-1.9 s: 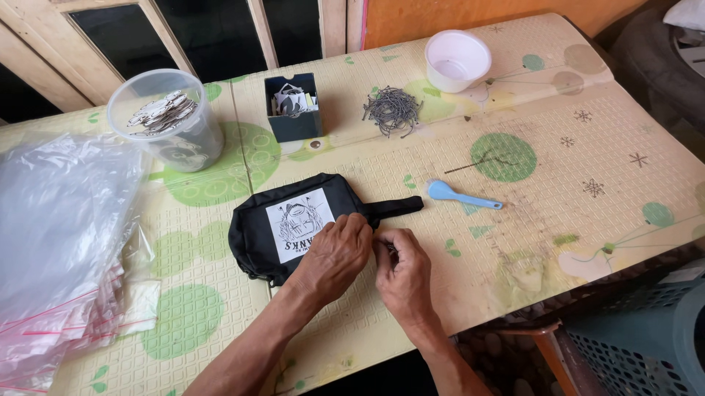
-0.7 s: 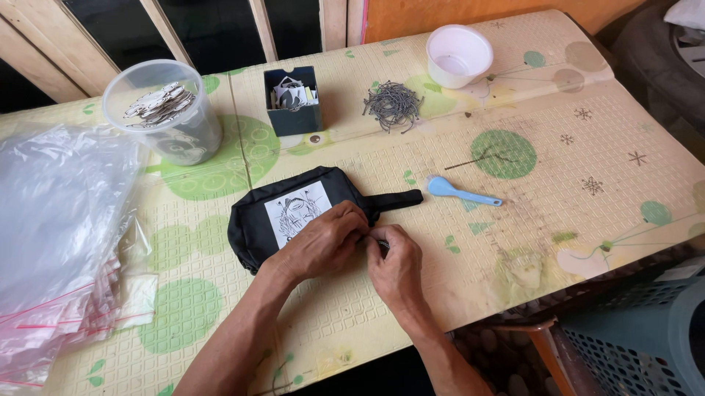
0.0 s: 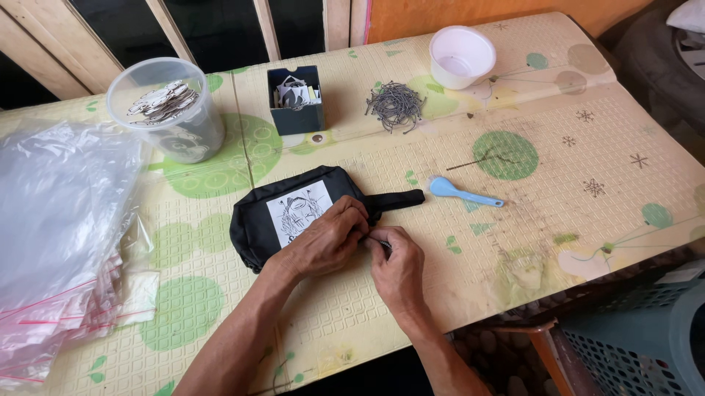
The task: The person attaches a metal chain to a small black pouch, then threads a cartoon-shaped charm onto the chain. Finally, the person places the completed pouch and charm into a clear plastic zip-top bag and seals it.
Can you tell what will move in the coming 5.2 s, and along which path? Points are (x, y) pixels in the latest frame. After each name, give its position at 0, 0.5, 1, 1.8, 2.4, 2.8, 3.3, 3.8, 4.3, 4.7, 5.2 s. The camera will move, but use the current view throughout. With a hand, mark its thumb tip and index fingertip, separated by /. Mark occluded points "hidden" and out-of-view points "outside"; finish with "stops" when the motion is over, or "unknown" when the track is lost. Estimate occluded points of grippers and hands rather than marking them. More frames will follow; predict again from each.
thin metal chain: (379, 242) (373, 240) (373, 240) (373, 237) (359, 227) (361, 228) (360, 231) stops
left hand: (362, 237)/(362, 233) (360, 238)/(362, 233) (359, 240)/(359, 234) (360, 237)/(361, 236) (351, 225)/(351, 225) (351, 228)/(352, 225) (352, 230)/(351, 230) (347, 229)/(348, 229) (337, 226)/(332, 208) (338, 225)/(334, 209) (338, 224)/(326, 214)
right hand: (370, 239)/(370, 239) (369, 238)/(370, 240) (369, 238)/(368, 238) (367, 238)/(367, 236) (355, 231)/(356, 231) (356, 234)/(359, 227) (376, 224)/(362, 225) (351, 235)/(350, 236) (347, 232)/(344, 232) (345, 234)/(344, 234) (347, 229)/(348, 238)

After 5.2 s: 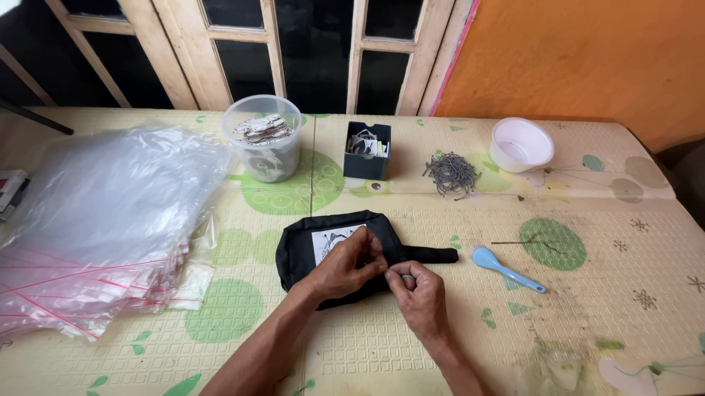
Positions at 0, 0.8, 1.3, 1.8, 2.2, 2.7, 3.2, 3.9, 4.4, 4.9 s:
brown and white cartoon charm: hidden hidden hidden hidden hidden hidden hidden hidden (253, 106) (329, 222)
left hand: (384, 266)/(376, 253) (377, 268)/(377, 256) (379, 270)/(377, 260) (378, 267)/(374, 259) (380, 269)/(378, 261) (380, 267)/(381, 262) (375, 243)/(367, 236) (257, 133)/(263, 115) (236, 99)/(239, 91) (312, 212)/(311, 208)

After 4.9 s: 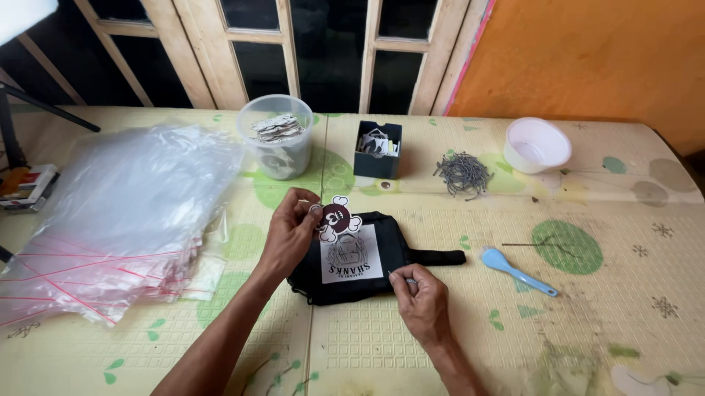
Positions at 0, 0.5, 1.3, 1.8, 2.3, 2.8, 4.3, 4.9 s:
brown and white cartoon charm: (336, 218) (346, 239) (383, 266) (390, 265) (389, 273) (386, 275) (388, 253) (388, 258)
left hand: (320, 208)/(319, 204) (347, 246)/(341, 242) (379, 271)/(380, 268) (381, 274)/(386, 270) (389, 280)/(392, 274) (386, 269)/(388, 246) (402, 276)/(394, 279) (397, 297)/(399, 266)
right hand: (394, 276)/(395, 288) (395, 276)/(396, 288) (398, 272)/(395, 274) stops

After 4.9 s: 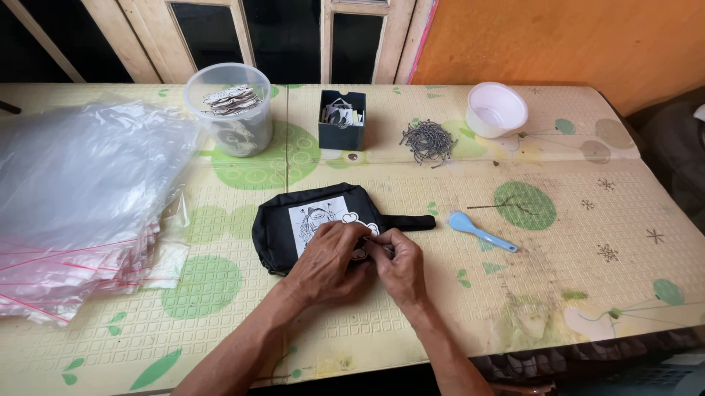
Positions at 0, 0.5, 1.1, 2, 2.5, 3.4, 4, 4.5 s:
thin metal chain: hidden hidden hidden (381, 250) (385, 263) (385, 276) (379, 264) (377, 257)
left hand: (370, 265)/(371, 235) (364, 264)/(367, 256) (371, 264)/(373, 250) (373, 256)/(378, 252) (373, 253)/(375, 253) (372, 252)/(370, 250) stops
right hand: (368, 242)/(366, 243) (372, 254)/(372, 258) (382, 247)/(381, 250) (378, 251)/(378, 255) (396, 263)/(394, 255) (387, 265)/(382, 258) (388, 268)/(377, 263) (378, 257)/(377, 262)

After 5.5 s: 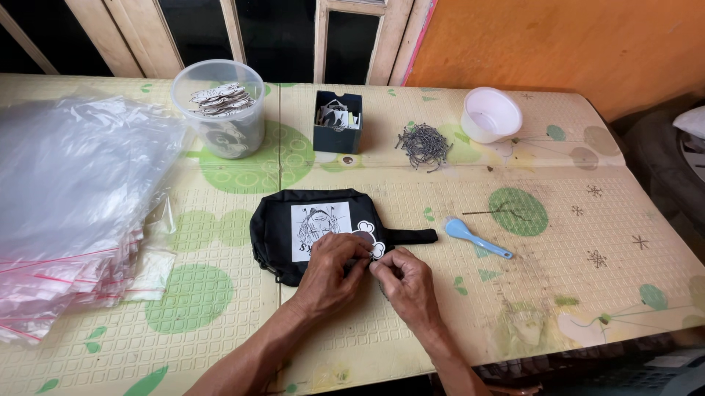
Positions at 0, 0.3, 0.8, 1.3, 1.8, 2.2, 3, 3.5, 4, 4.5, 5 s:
black pouch with white printed patch: (319, 233) (319, 233) (319, 233) (319, 233) (319, 233) (319, 233) (319, 233) (319, 233) (319, 233) (310, 222) (312, 223)
brown and white cartoon charm: (365, 240) (365, 239) (364, 238) (364, 238) (364, 238) (365, 239) (369, 241) (368, 241) (361, 240) (347, 236) (347, 239)
thin metal chain: (373, 261) (371, 257) (370, 257) (369, 259) (371, 260) (377, 274) (382, 275) (376, 258) (372, 256) (362, 251) (370, 307)
left hand: (363, 262)/(365, 261) (366, 260)/(366, 260) (365, 260)/(364, 261) (360, 254)/(367, 249) (364, 253)/(370, 252) (361, 252)/(365, 254) (362, 252)/(365, 254) (362, 259)/(375, 258) (361, 268)/(369, 239) (351, 254)/(349, 228) (357, 259)/(344, 233)
right hand: (375, 266)/(379, 278) (373, 258)/(374, 268) (376, 258)/(377, 268) (372, 263)/(374, 273) (370, 262)/(372, 270) (368, 279)/(378, 276) (408, 280)/(402, 285) (378, 267)/(369, 267) (377, 259)/(374, 262) (361, 256)/(361, 242) (361, 274)/(369, 255)

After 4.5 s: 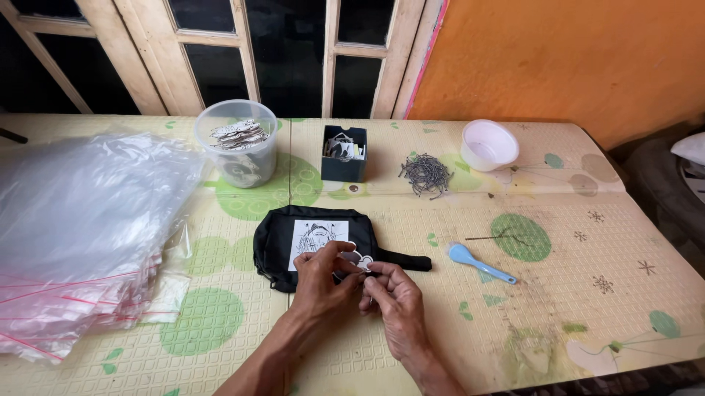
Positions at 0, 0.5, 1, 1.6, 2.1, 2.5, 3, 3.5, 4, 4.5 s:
thin metal chain: (368, 275) (375, 330) (374, 327) (377, 330) (373, 325) (373, 321) (370, 324) (368, 304) (370, 286) (367, 302)
right hand: (366, 280)/(367, 267) (367, 297)/(374, 278) (364, 266)/(365, 274) (370, 293)/(379, 287) (370, 266)/(366, 274) (385, 271)/(382, 270) (370, 289)/(366, 294) (377, 278)/(381, 271) (375, 281)/(370, 280) (376, 281)/(373, 285)

